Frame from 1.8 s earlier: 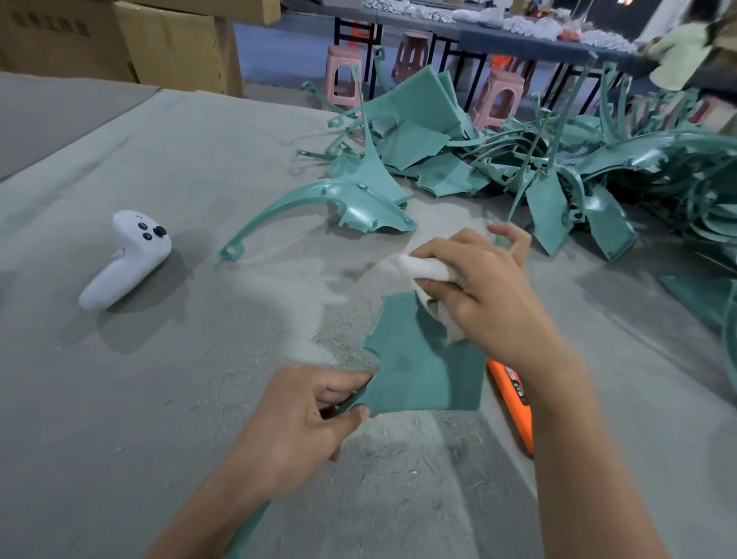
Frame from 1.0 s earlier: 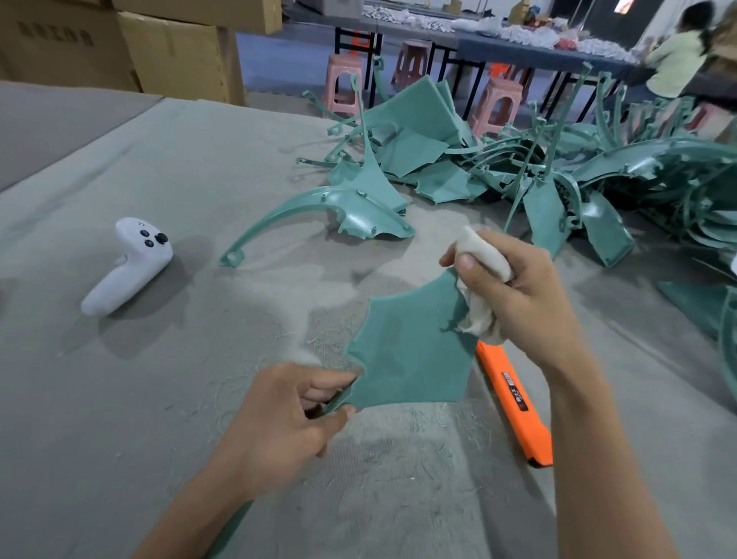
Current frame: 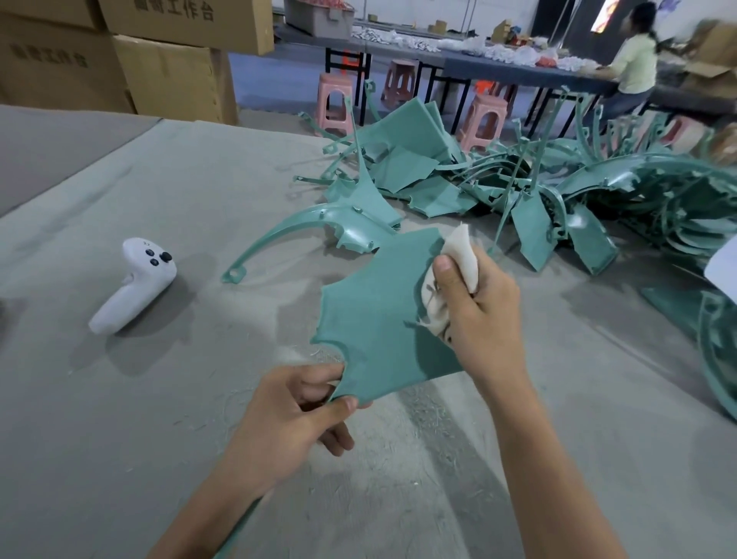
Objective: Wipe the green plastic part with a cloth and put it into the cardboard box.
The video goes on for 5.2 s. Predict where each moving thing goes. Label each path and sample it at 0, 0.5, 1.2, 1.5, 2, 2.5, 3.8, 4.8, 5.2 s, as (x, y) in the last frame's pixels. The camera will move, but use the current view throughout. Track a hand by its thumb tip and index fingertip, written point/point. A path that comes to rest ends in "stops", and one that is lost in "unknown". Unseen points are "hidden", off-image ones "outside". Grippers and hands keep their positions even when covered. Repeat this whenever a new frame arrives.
green plastic part with curved arm: (383, 323) (319, 281) (325, 289) (283, 280) (298, 273) (322, 304) (362, 200) (230, 367) (124, 372)
white cloth: (447, 282) (407, 298) (381, 302) (326, 327) (343, 327) (369, 300) (437, 239) (359, 281) (488, 244)
left hand: (350, 399)/(367, 372) (320, 371)/(322, 342) (352, 358)/(360, 379) (328, 348)/(283, 393) (328, 340)/(309, 388) (344, 367)/(357, 380) (287, 324)/(269, 291) (217, 363)/(182, 392) (78, 360)/(54, 360)
right hand: (435, 253)/(432, 274) (402, 258)/(409, 294) (392, 255)/(385, 299) (328, 292)/(333, 330) (347, 288)/(357, 332) (372, 248)/(342, 294) (426, 209)/(429, 231) (371, 296)/(349, 275) (498, 218)/(494, 257)

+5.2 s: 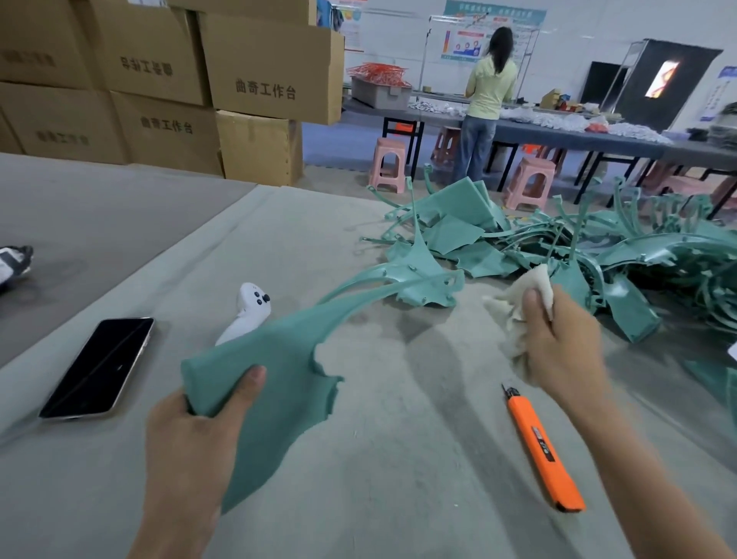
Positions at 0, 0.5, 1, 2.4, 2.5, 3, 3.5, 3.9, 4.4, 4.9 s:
green plastic part with curved arm: (282, 375) (355, 393) (307, 365) (324, 374) (313, 359) (359, 404) (359, 439) (391, 382) (321, 394) (329, 381)
white cloth: (521, 311) (409, 305) (351, 347) (391, 359) (439, 350) (411, 349) (384, 370) (343, 466) (465, 340) (266, 428)
left hand: (265, 364)/(245, 362) (356, 422)/(329, 468) (312, 369)/(305, 415) (313, 390)/(297, 448) (287, 401)/(294, 385) (329, 422)/(359, 404) (301, 436)/(343, 380) (332, 458)/(308, 356) (297, 422)/(283, 379) (322, 409)/(316, 400)
right hand: (528, 292)/(525, 321) (428, 281)/(414, 286) (346, 339)/(364, 353) (414, 378)/(409, 353) (441, 362)/(437, 343) (400, 353)/(392, 370) (391, 404)/(389, 365) (379, 438)/(334, 397) (465, 368)/(477, 332) (325, 509)/(287, 435)

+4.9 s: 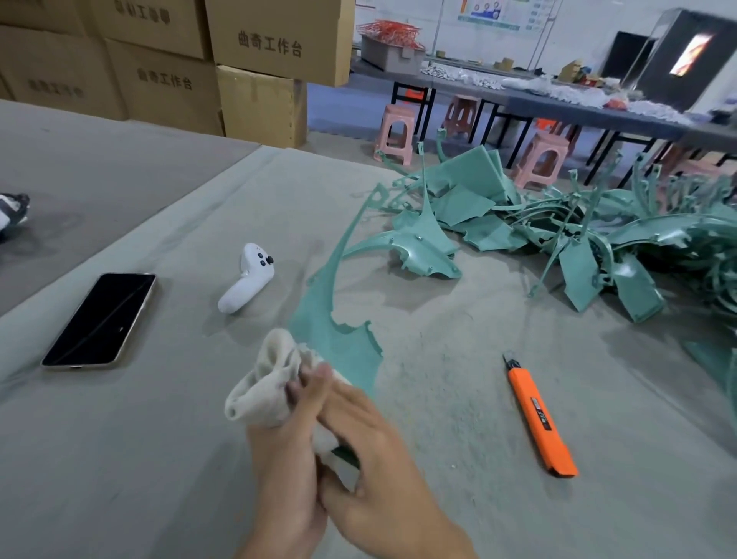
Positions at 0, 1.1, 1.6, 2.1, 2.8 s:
green plastic part with curved arm: (334, 340) (421, 355) (438, 342) (453, 330) (420, 354)
white cloth: (271, 383) (272, 400) (332, 422) (422, 457) (352, 433)
left hand: (327, 366)/(321, 358) (265, 346)/(271, 357) unknown
right hand: (327, 462)/(291, 390) (492, 342)/(464, 375) unknown

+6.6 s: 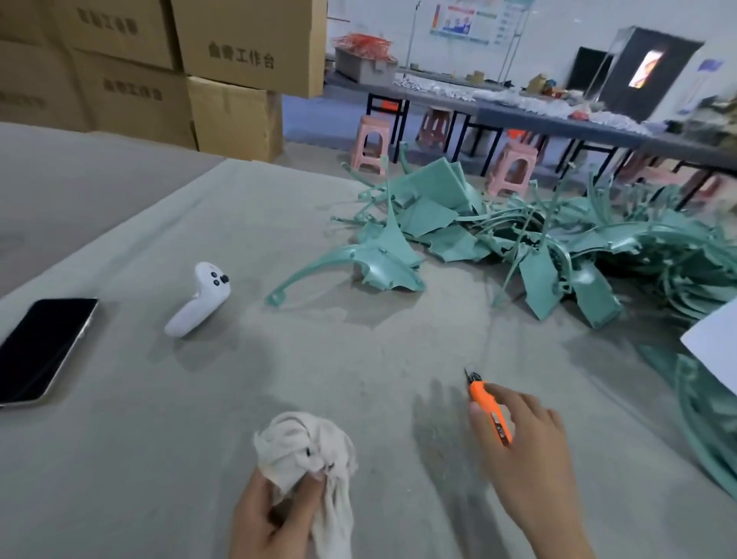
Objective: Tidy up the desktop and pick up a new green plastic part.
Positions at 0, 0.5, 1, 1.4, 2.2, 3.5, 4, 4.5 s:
white cloth: hidden hidden (371, 333) (359, 328) (300, 420) (308, 395) (295, 397) (496, 343)
orange utility knife: (495, 417) (554, 437) (601, 453) (616, 461) (595, 473) (597, 480) stops
green plastic part with curved arm: (372, 264) (372, 264) (372, 264) (372, 264) (372, 264) (348, 253) (180, 326) (315, 364)

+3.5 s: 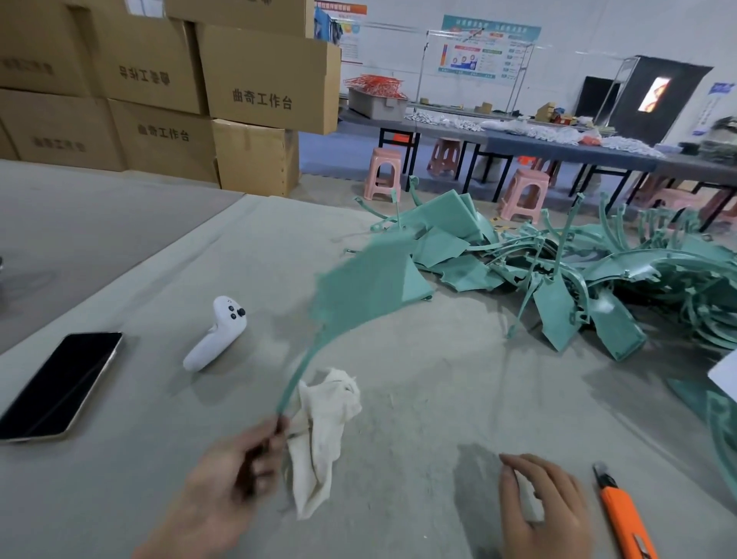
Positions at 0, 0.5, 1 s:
white cloth: (320, 432) (307, 433) (510, 378)
green plastic part with curved arm: (359, 288) (193, 365) (321, 402)
left hand: (298, 424)/(293, 433) (230, 518)/(247, 548) outside
right hand: (509, 459)/(499, 458) (293, 475)/(303, 383) (503, 386)/(506, 364)

